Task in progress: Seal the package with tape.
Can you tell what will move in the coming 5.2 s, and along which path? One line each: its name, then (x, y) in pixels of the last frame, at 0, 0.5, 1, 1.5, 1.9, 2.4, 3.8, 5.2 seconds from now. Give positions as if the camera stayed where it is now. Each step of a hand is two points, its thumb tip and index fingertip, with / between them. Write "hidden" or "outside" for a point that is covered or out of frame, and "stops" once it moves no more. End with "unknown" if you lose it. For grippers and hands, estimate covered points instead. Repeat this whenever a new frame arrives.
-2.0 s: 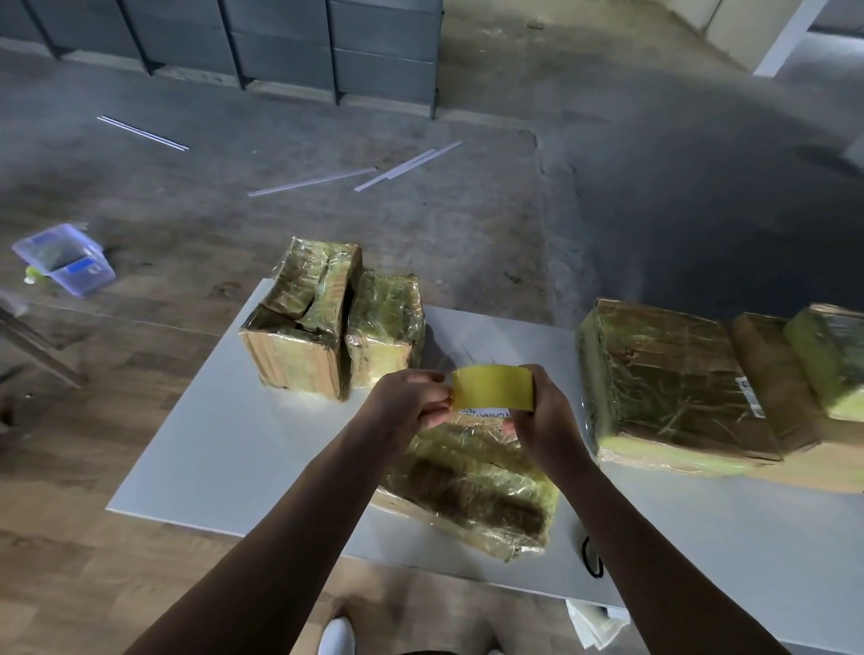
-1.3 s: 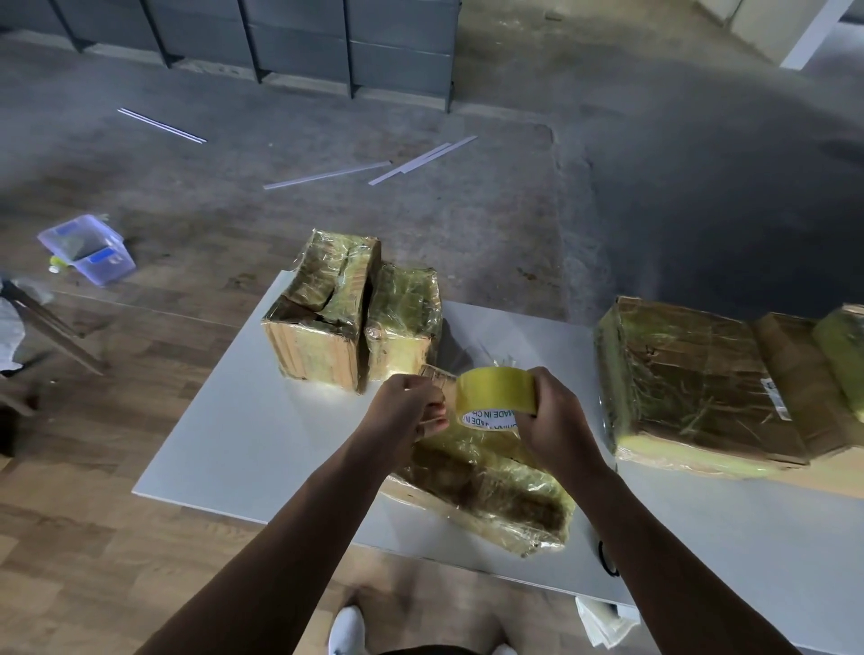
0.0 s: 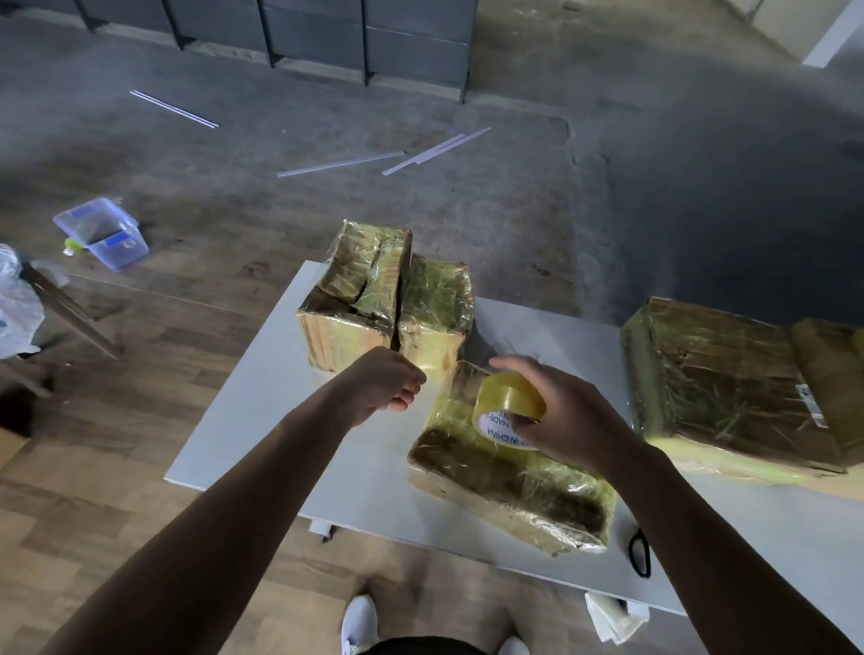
yellow tape roll: (509, 411) (501, 435) (490, 436) (478, 429) (480, 429) (498, 425) (606, 509) (639, 480)
tape-covered oblong cardboard box: (510, 467) (510, 467) (510, 467) (510, 467) (510, 467) (525, 465) (523, 467) (502, 445)
left hand: (419, 383)/(421, 391) (399, 377)/(386, 392) (406, 400)/(395, 413) (427, 432)/(417, 443) (406, 432)/(409, 436) (452, 394)/(446, 406) (503, 425)/(496, 411) (519, 477)/(522, 425)
right hand: (512, 422)/(488, 365) (486, 429)/(466, 395) (477, 424)/(458, 398) (470, 423)/(456, 403) (473, 420)/(457, 399) (502, 445)/(488, 384) (575, 484)/(561, 455) (627, 469)/(596, 436)

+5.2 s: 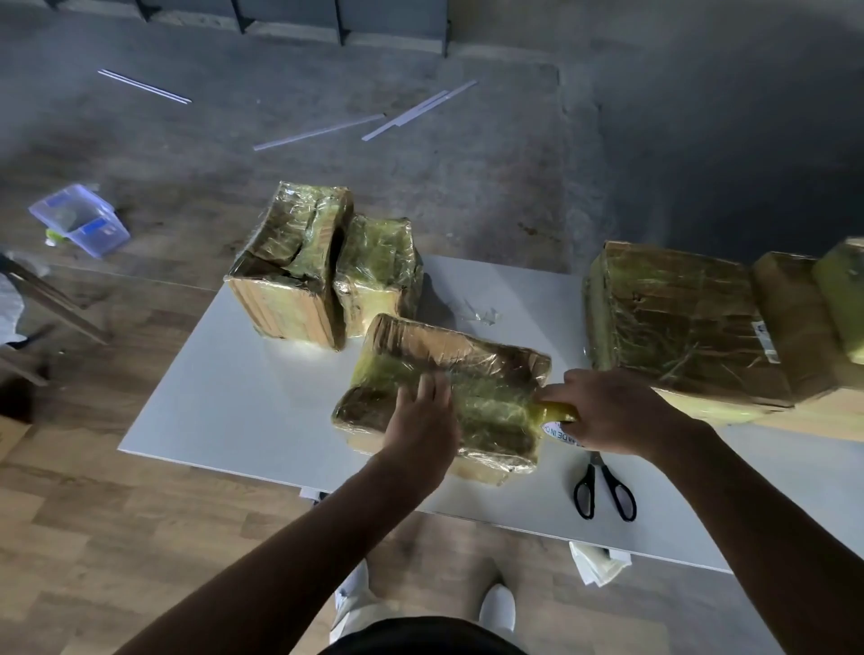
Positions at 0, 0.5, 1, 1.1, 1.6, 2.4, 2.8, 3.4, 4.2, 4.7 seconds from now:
yellow tape roll: (562, 423) (556, 418) (582, 427) (596, 436) (564, 430) (559, 352) (454, 316) (486, 351) (477, 351) (408, 341)
tape-covered oblong cardboard box: (443, 398) (442, 397) (437, 399) (439, 400) (442, 399) (448, 378) (427, 375) (380, 373) (383, 375) (435, 413)
left hand: (445, 426)/(450, 376) (492, 439)/(506, 381) (481, 472)/(478, 408) (474, 471)/(484, 402) (449, 453)/(432, 376) (440, 420)/(455, 352) (426, 411)/(410, 308) (363, 426)/(357, 333) (416, 410)/(424, 324) (387, 424)/(357, 350)
right hand: (549, 413)/(522, 383) (545, 416)/(519, 385) (568, 434)/(553, 395) (581, 433)/(559, 397) (552, 427)/(532, 398) (561, 358)/(548, 297) (473, 321)/(443, 259) (490, 345)/(449, 319) (492, 355)/(453, 311) (425, 353)/(401, 285)

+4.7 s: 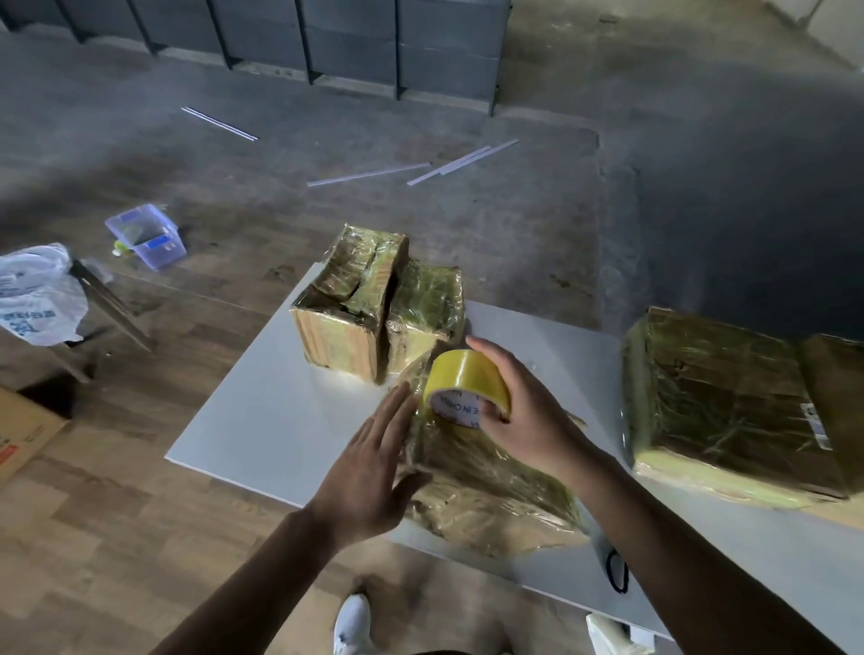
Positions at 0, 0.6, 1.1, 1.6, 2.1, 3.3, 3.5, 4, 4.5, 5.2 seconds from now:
yellow tape roll: (466, 389) (402, 410) (467, 432) (512, 462) (533, 456) (598, 508) (603, 505) (654, 551) (610, 555) (608, 443)
tape-covered oblong cardboard box: (489, 463) (470, 475) (481, 478) (478, 475) (480, 478) (484, 478) (484, 476) (484, 475) (488, 478) (517, 456)
left hand: (437, 467)/(413, 390) (398, 483)/(385, 417) (408, 486)/(406, 403) (400, 492)/(417, 418) (435, 475)/(444, 405) (494, 513)/(520, 456) (517, 526)/(534, 449) (522, 515)/(532, 454) (542, 513)/(566, 466) (510, 498)/(519, 410)
right hand: (478, 402)/(468, 337) (409, 426)/(393, 360) (473, 441)/(441, 397) (499, 450)/(475, 408) (525, 475)/(529, 413) (582, 495)/(563, 457) (587, 499)/(565, 453) (637, 542)/(614, 489) (607, 543)/(582, 498) (614, 452)/(618, 390)

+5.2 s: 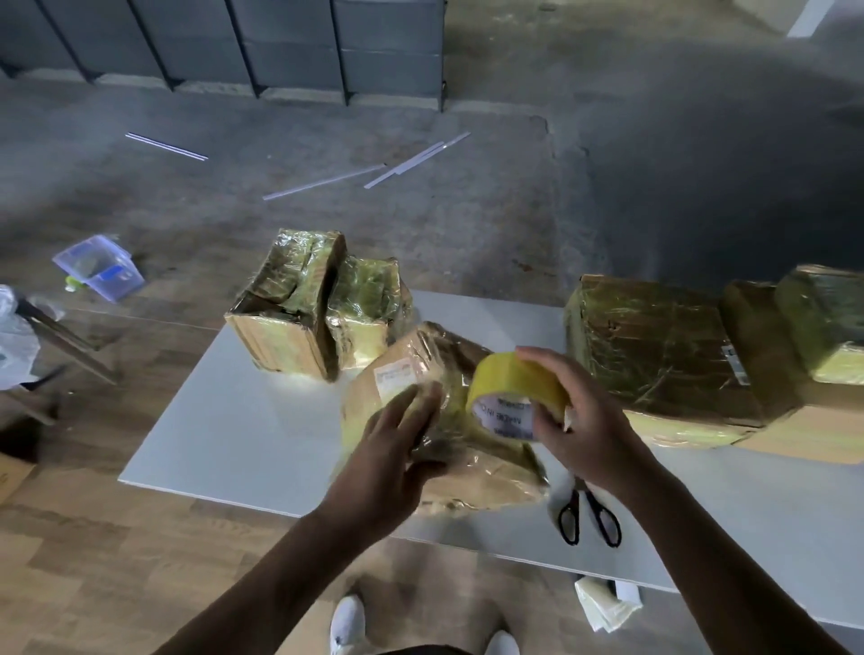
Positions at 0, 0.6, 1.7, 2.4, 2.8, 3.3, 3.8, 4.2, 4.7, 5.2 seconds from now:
yellow tape roll: (514, 397) (396, 369) (513, 399) (493, 440) (448, 404) (461, 431) (462, 423) (460, 453) (501, 467) (490, 461)
tape-covered oblong cardboard box: (439, 423) (405, 440) (396, 424) (395, 423) (380, 431) (375, 429) (378, 433) (354, 463) (423, 428) (412, 425)
left hand: (439, 463)/(435, 379) (376, 468)/(371, 373) (382, 479)/(371, 383) (426, 493)/(448, 408) (390, 447)/(390, 382) (363, 458)/(370, 383) (359, 451)/(367, 392) (397, 402)/(398, 371) (475, 371)/(493, 363) (487, 405)/(482, 352)
right hand: (523, 405)/(516, 346) (417, 377)/(382, 316) (528, 388)/(483, 356) (502, 434)/(462, 397) (472, 399)/(427, 357) (485, 429)/(435, 386) (487, 417)/(451, 377) (480, 430)/(440, 411) (524, 446)/(492, 429) (507, 450)/(493, 430)

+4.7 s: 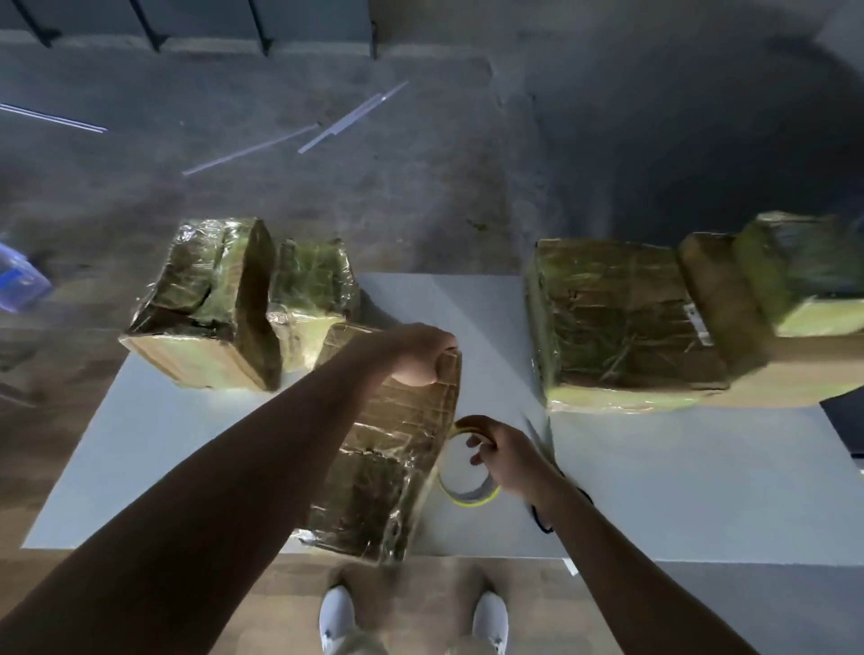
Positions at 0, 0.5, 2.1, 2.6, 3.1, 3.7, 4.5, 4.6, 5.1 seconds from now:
yellow tape roll: (468, 467) (456, 461) (461, 477) (463, 472) (465, 466) (477, 467) (488, 467) stops
tape-covered oblong cardboard box: (378, 440) (364, 442) (352, 441) stops
black-handled scissors: (551, 479) (551, 479) (551, 479) (546, 473) (547, 471) (503, 426) (479, 424) (478, 424) (472, 426)
left hand: (429, 370)/(448, 357) (445, 410)/(435, 346) (462, 509)/(461, 501) unknown
right hand: (491, 441)/(454, 428) (473, 447)/(456, 427) (478, 458)/(462, 431) (554, 471)/(556, 459) (553, 495)/(564, 475) (510, 447)/(527, 453) (491, 439)/(514, 430) (491, 436)/(516, 428) (475, 435)/(500, 430)

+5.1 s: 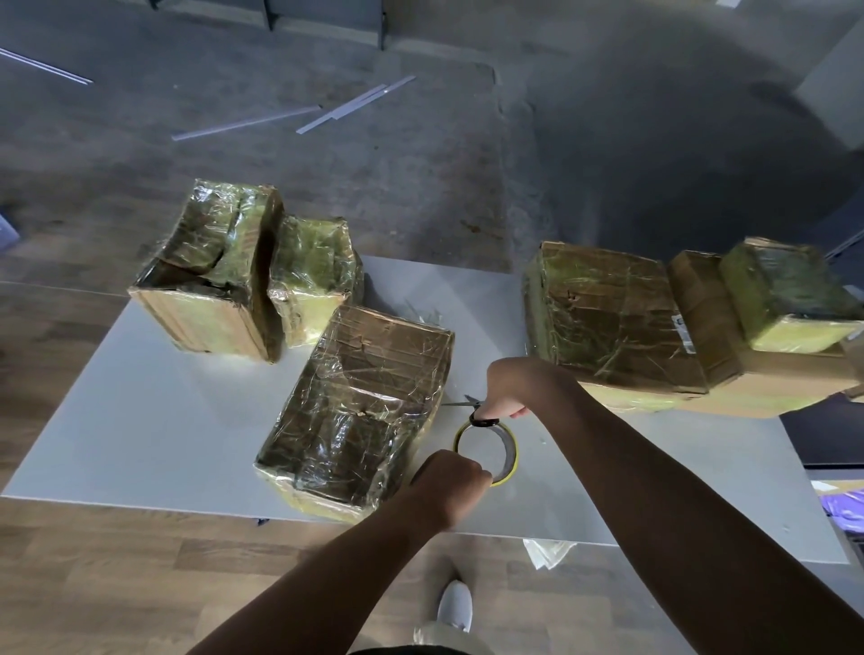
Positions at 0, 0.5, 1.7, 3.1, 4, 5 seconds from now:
black-handled scissors: (477, 406) (489, 409) (519, 456) hidden (522, 444) (522, 444)
left hand: (457, 476)/(465, 481) (455, 481)/(462, 485) (491, 479)/(485, 475) (422, 376)/(418, 377) (412, 382)/(421, 374) (353, 424)/(315, 386)
right hand: (479, 414)/(506, 411) (492, 424)/(505, 417) (516, 406)/(505, 387) (456, 396)/(456, 397) (439, 373)/(414, 380) (395, 411)/(402, 401)

